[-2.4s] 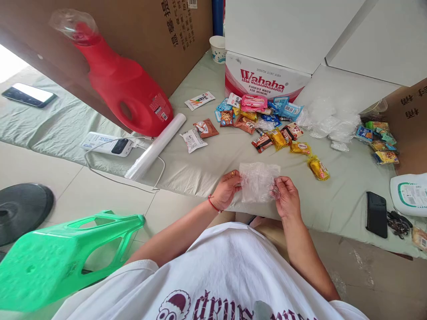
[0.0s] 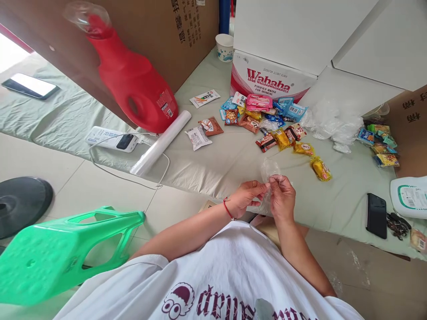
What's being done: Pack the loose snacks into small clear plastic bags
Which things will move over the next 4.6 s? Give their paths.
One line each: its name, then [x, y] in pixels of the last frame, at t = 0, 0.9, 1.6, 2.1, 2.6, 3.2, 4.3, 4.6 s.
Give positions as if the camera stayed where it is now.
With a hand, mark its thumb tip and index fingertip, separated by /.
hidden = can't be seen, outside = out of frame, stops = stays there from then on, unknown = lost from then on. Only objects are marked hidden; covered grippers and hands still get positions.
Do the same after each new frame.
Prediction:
clear plastic bag: [268, 180] [281, 187] [273, 173] [272, 170] [282, 183] [303, 193] [287, 170] [285, 177]
left hand: [270, 185]/[263, 193] [263, 172]/[255, 175] [254, 144]/[254, 146] [248, 157]/[243, 172] [248, 168]/[241, 187] [305, 185]/[294, 188] [260, 143]/[256, 146] [262, 148]/[253, 150]
right hand: [272, 178]/[272, 180] [297, 184]/[297, 186] [294, 171]/[297, 174] [289, 168]/[288, 173] [298, 181]/[294, 183] [286, 210]/[284, 211] [307, 193]/[306, 196] [316, 197]/[316, 197]

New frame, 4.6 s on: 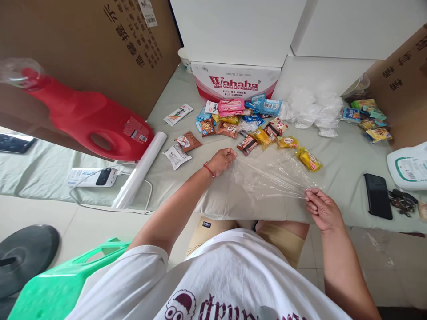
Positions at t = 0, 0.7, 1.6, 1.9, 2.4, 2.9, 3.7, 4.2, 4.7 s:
clear plastic bag: [270, 178] [273, 170] [270, 175] [270, 183] [274, 183] [267, 185] [267, 183] [261, 186] [257, 184]
left hand: [242, 153]/[234, 157] [241, 159]/[236, 161] [240, 158]/[236, 160] [242, 163]/[238, 164] [240, 166]/[235, 168] [233, 173]/[235, 165] [229, 165]/[226, 161] [222, 173]/[219, 177] [220, 159]/[219, 158]
right hand: [305, 193]/[307, 192] [270, 197]/[277, 182] [274, 209]/[262, 203] [271, 224]/[257, 219] [279, 220]/[269, 220] [278, 243]/[269, 239] [230, 203]/[224, 191] [219, 203]/[212, 193] [259, 208]/[254, 198]

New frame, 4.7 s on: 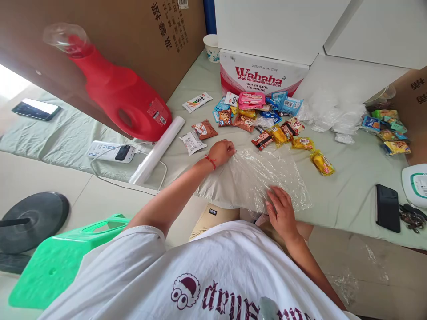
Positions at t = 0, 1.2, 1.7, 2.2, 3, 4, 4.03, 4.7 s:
clear plastic bag: [268, 180] [264, 180] [257, 179] [255, 185] stops
brown snack packet: [225, 118] [225, 118] [225, 118] [225, 118] [225, 118] [266, 162] [264, 163] [254, 173]
left hand: [234, 151]/[233, 150] [236, 163]/[245, 162] [245, 161]/[247, 156] [242, 159]/[244, 148] stops
right hand: [267, 203]/[264, 192] [260, 191]/[255, 183] [253, 176]/[250, 170] [279, 157]/[277, 151] [249, 126]/[252, 122] [266, 167]/[263, 155] [264, 170]/[260, 158] [258, 179]/[254, 169]

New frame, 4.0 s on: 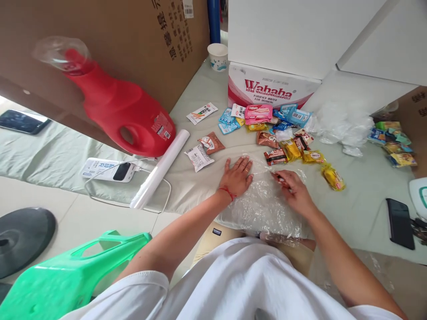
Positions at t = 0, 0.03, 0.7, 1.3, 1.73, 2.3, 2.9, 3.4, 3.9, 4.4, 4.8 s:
clear plastic bag: [264, 203] [264, 203] [264, 203] [264, 203] [264, 203] [264, 199] [271, 202] [267, 204] [268, 203] [262, 203] [257, 195]
brown snack packet: [280, 180] [277, 181] [268, 191] [270, 196] [270, 196] [270, 196] [269, 196] [269, 195] [273, 193] [275, 194] [263, 188]
brown snack packet with black stripe: [275, 157] [275, 157] [275, 157] [284, 159] [267, 190] [266, 190] [267, 188] [265, 188] [268, 186] [269, 187] [258, 183]
left hand: [252, 175]/[254, 162] [252, 175]/[255, 162] [252, 175]/[253, 162] [252, 175]/[253, 162] [252, 175]/[252, 162] [245, 168]/[247, 162] [267, 208]/[272, 200] [254, 217]/[263, 211] [264, 199]/[277, 197] [261, 197]/[272, 202] [254, 196]/[259, 177]
right hand: [280, 185]/[275, 172] [277, 187]/[272, 174] [271, 197]/[266, 186] [283, 168]/[281, 153] [267, 202]/[265, 182] [268, 166]/[267, 163] [274, 179]/[266, 177] [268, 204]/[256, 195] [273, 223]/[266, 212] [280, 208]/[274, 208] [271, 183]/[267, 182]

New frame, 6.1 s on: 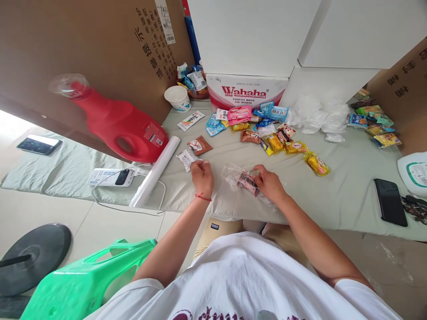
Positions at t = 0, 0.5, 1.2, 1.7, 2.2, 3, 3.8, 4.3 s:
clear plastic bag: [246, 183] [247, 184] [260, 187] [259, 189] [255, 186] [290, 184] [363, 129] [365, 130]
brown snack packet: [248, 185] [247, 185] [254, 186] [255, 186] [253, 184] [289, 183] [362, 129] [365, 130]
brown snack packet with black stripe: [248, 183] [247, 183] [254, 184] [255, 184] [253, 183] [289, 182] [362, 128] [365, 129]
left hand: [210, 162]/[209, 163] [238, 170]/[233, 175] [254, 194]/[258, 191] [250, 186]/[253, 177] [252, 189]/[249, 183] [297, 183]/[290, 178] [230, 191]/[226, 195] [230, 189]/[226, 202]
right hand: [256, 176]/[253, 173] [254, 178]/[246, 176] [264, 174]/[262, 173] [267, 189]/[269, 191] [259, 194]/[257, 191] [300, 190]/[290, 183] [367, 122]/[370, 126] [299, 127]/[298, 130]

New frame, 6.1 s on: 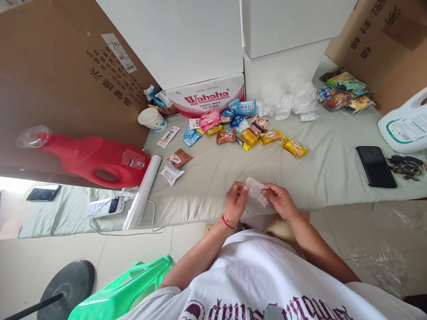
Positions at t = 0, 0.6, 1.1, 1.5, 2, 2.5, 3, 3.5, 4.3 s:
clear plastic bag: [257, 190] [258, 189] [245, 191] [242, 190] [259, 199] [254, 203] [262, 193] [250, 191] [238, 192]
left hand: [249, 186]/[246, 187] [237, 178]/[235, 186] [239, 179]/[238, 188] [238, 178]/[239, 189] [228, 177]/[230, 185] [244, 178]/[244, 185] [224, 170]/[226, 178] [225, 169]/[228, 173] [228, 193]/[221, 190]
right hand: [260, 191]/[258, 193] [281, 184]/[279, 184] [252, 193]/[252, 195] [245, 198]/[247, 197] [272, 185]/[275, 189] [273, 192]/[277, 195] [301, 184]/[305, 188] [249, 211]/[249, 192] [249, 185]/[252, 187]

